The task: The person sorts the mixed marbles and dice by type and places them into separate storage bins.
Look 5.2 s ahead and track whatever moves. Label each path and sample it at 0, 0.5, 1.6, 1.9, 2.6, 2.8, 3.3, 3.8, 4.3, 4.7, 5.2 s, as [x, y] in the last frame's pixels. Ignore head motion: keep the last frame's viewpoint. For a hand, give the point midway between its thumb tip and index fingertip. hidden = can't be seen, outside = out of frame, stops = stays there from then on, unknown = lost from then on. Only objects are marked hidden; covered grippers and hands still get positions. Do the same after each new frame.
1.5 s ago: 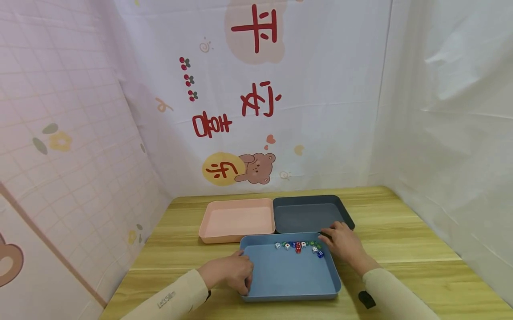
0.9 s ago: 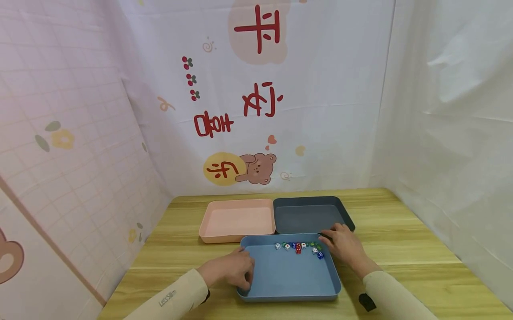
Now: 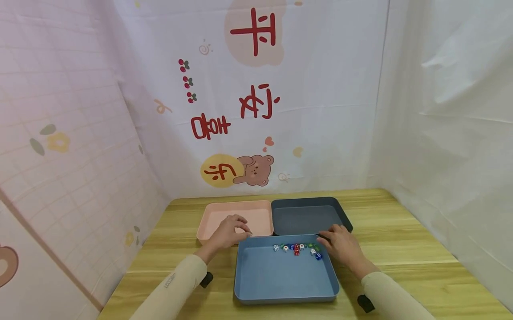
left hand: [251, 237] [239, 211] [230, 210] [230, 209] [235, 209] [238, 210] [252, 211] [272, 216] [278, 233] [280, 244] [278, 251]

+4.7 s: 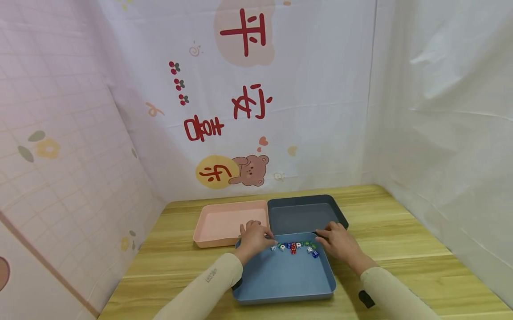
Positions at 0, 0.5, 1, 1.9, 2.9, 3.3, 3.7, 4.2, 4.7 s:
white die: [273, 248] [273, 247] [273, 247] [278, 226] [286, 207] [283, 221] stops
left hand: [276, 244] [274, 250] [274, 252] [280, 228] [286, 210] [282, 205] [278, 206] [284, 211] [293, 232]

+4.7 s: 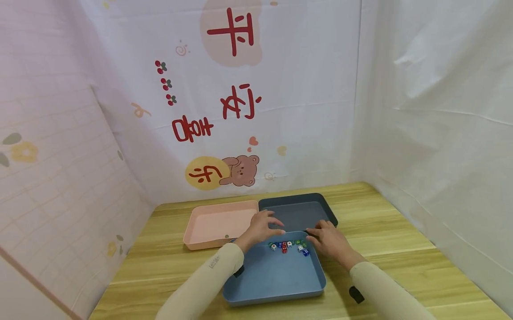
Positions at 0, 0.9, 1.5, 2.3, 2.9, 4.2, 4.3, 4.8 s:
white die: [301, 248] [301, 248] [301, 247] [300, 247] [299, 233] [288, 215] stops
left hand: [284, 232] [300, 247] [301, 250] [300, 251] [298, 237] [281, 206] stops

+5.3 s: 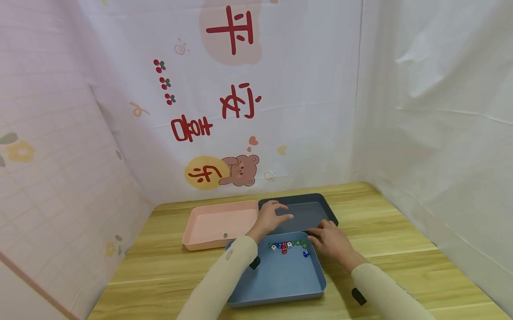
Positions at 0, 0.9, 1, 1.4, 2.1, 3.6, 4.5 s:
blue die: [305, 253] [305, 253] [305, 253] [306, 252] [301, 238] hidden hidden
left hand: [291, 214] [306, 250] [306, 251] [307, 255] [301, 241] [284, 205] [297, 228]

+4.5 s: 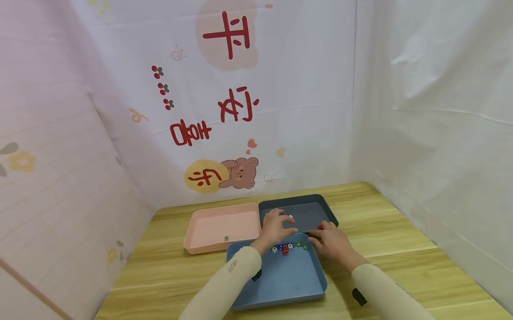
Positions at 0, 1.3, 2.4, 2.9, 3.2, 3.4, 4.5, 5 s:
yellow-green glass marble: [305, 247] [305, 247] [286, 224] [249, 212] hidden hidden hidden [253, 226]
left hand: [297, 229] [307, 252] [287, 226] [250, 213] [230, 215] [227, 214] [227, 240] [227, 251]

